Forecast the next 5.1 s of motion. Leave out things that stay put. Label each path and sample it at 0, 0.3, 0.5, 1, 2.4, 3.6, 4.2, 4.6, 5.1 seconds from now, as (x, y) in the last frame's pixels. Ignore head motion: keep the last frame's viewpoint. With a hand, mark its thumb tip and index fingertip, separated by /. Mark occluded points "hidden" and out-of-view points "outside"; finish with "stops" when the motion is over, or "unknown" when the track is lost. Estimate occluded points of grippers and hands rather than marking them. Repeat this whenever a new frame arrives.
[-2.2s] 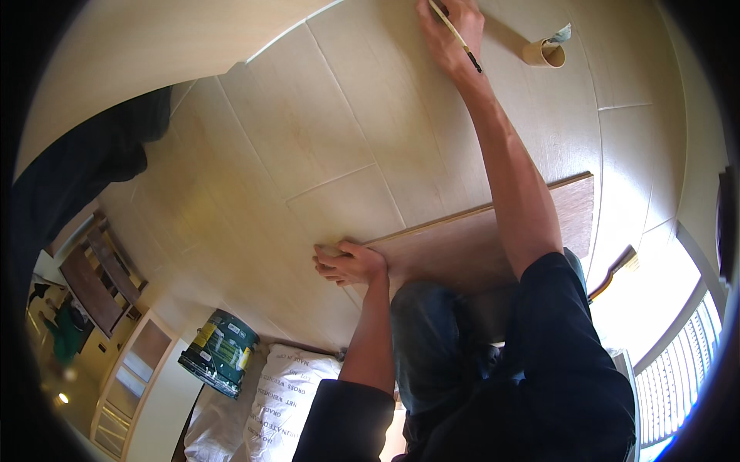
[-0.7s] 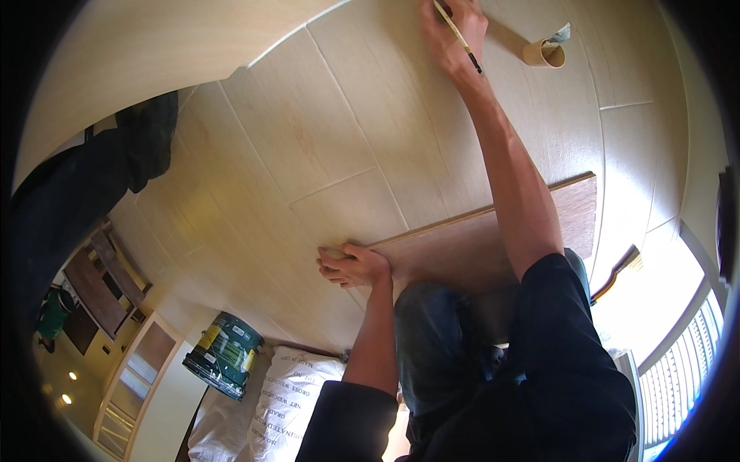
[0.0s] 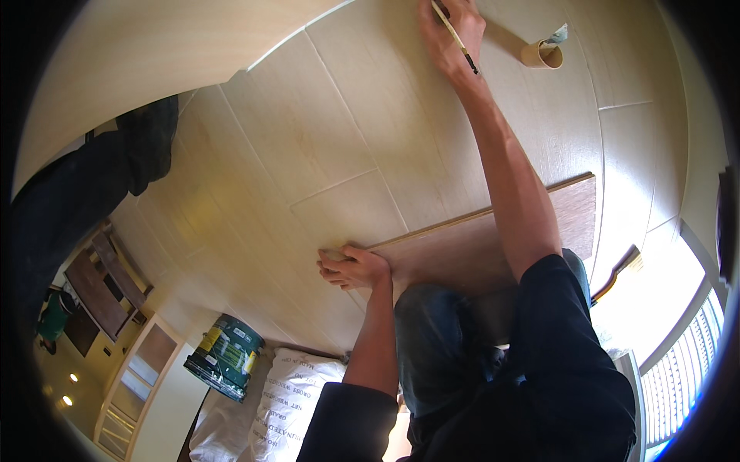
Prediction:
thin wooden paintbrush with black end: (453, 35) (458, 35) (455, 33) (452, 28) (452, 29) (476, 119) (587, 186) (590, 187) (628, 178)
left hand: (343, 248)/(319, 253) (343, 248)/(319, 254) (341, 248)/(318, 253) (342, 248)/(318, 253) (342, 247)/(318, 254) (339, 247)/(318, 252) (328, 245)/(308, 253) (323, 153)/(295, 141) (330, 123)/(304, 110)
right hand: (427, 0)/outside outside outside outside outside (450, 78)/(449, 62) (581, 163)/(590, 156) (581, 164)/(594, 157) (625, 141)/(634, 139)

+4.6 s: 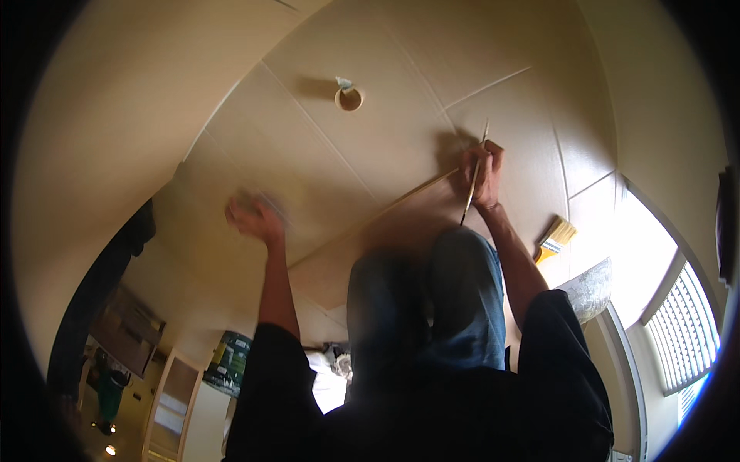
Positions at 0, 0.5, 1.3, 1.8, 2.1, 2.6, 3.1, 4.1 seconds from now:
thin wooden paintbrush with black end: (475, 174) (500, 162) (425, 210) (415, 152) (402, 134) (392, 120) (386, 124) (438, 146)
left hand: (253, 201)/(232, 198) (250, 179)/(231, 174) (259, 153)/(237, 147) (260, 158)/(239, 145) (258, 161)/(237, 148) (254, 167)/(234, 153) (252, 169)/(232, 155) (256, 156)/(236, 146)
right hand: (464, 154)/(472, 146) (494, 125)/(501, 120) (409, 184)/(419, 167) (380, 124)/(385, 114) (369, 114)/(373, 107) (367, 109)/(368, 103) (366, 111)/(364, 105) (413, 124)/(411, 120)

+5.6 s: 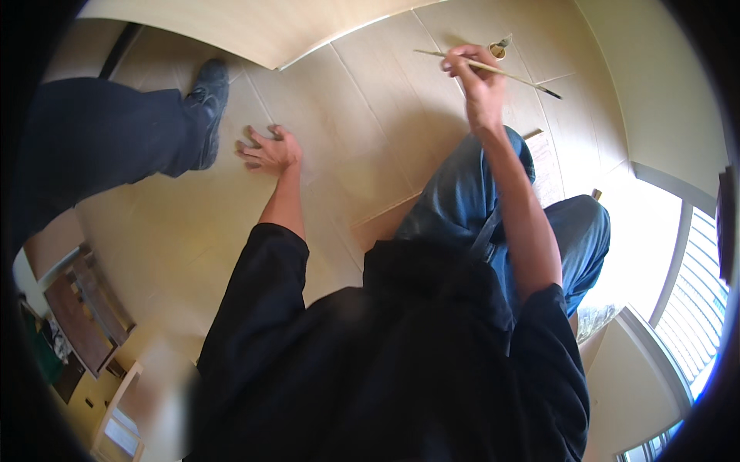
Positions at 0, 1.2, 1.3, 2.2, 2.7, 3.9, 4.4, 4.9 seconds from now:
thin wooden paintbrush with black end: (490, 69) (409, 56) stops
right hand: (448, 54)/(447, 50) (375, 44)/(375, 37) (375, 43)/(375, 36) (382, 37)/(384, 31) (385, 36)/(388, 31) (396, 35)/(399, 28) stops

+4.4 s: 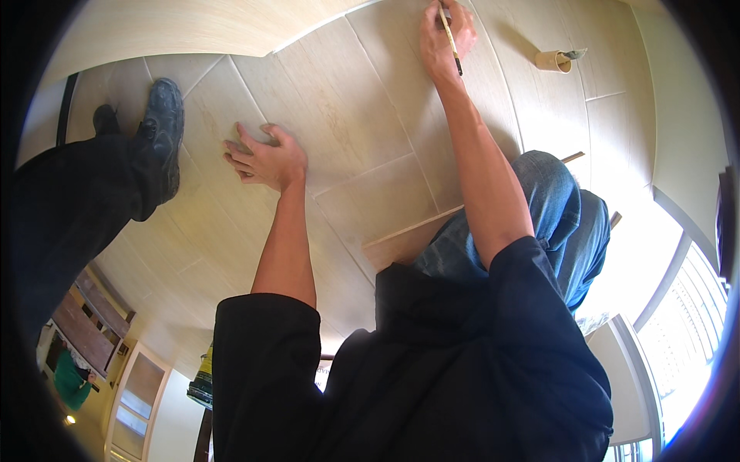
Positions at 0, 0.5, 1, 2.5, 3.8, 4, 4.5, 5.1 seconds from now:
right hand: (433, 6)/outside (429, 6)/outside (428, 7)/(430, 0) (432, 6)/outside (430, 5)/outside (417, 8)/(416, 3) (427, 5)/outside (413, 10)/(414, 5)

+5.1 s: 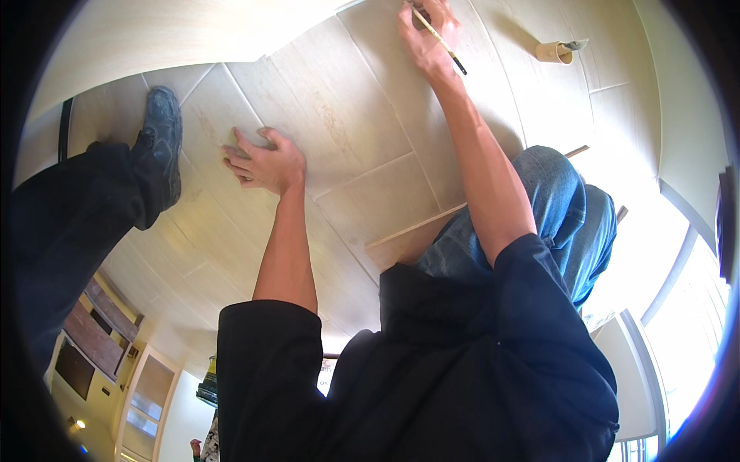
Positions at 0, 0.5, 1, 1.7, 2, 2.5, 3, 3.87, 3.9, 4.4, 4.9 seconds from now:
right hand: (407, 5)/outside (398, 7)/outside (399, 6)/outside (401, 7)/(401, 1) (409, 4)/outside (402, 6)/(403, 0) (404, 5)/outside (423, 2)/outside (423, 1)/outside (423, 2)/outside (418, 1)/outside

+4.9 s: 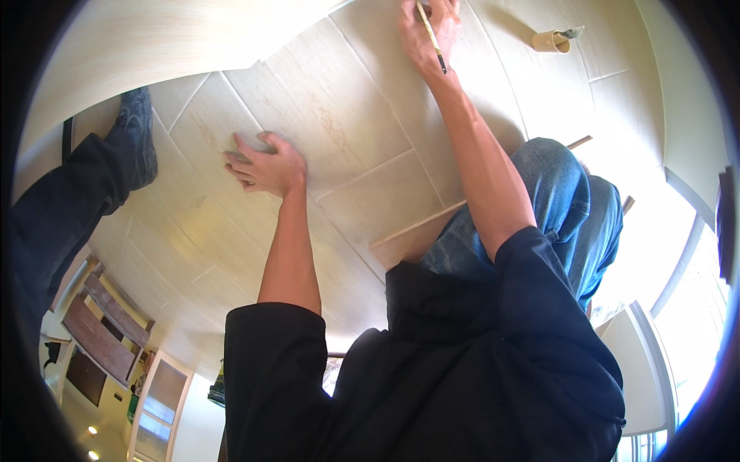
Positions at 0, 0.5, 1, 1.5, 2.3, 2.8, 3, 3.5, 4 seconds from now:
thin wooden paintbrush with black end: (430, 32) (422, 37) (416, 39) (417, 40) (418, 40) (412, 39) (422, 40) stops
right hand: outside (389, 6)/outside (386, 9)/(386, 0) (390, 9)/outside (387, 8)/outside (379, 13)/(380, 3) (387, 7)/outside stops

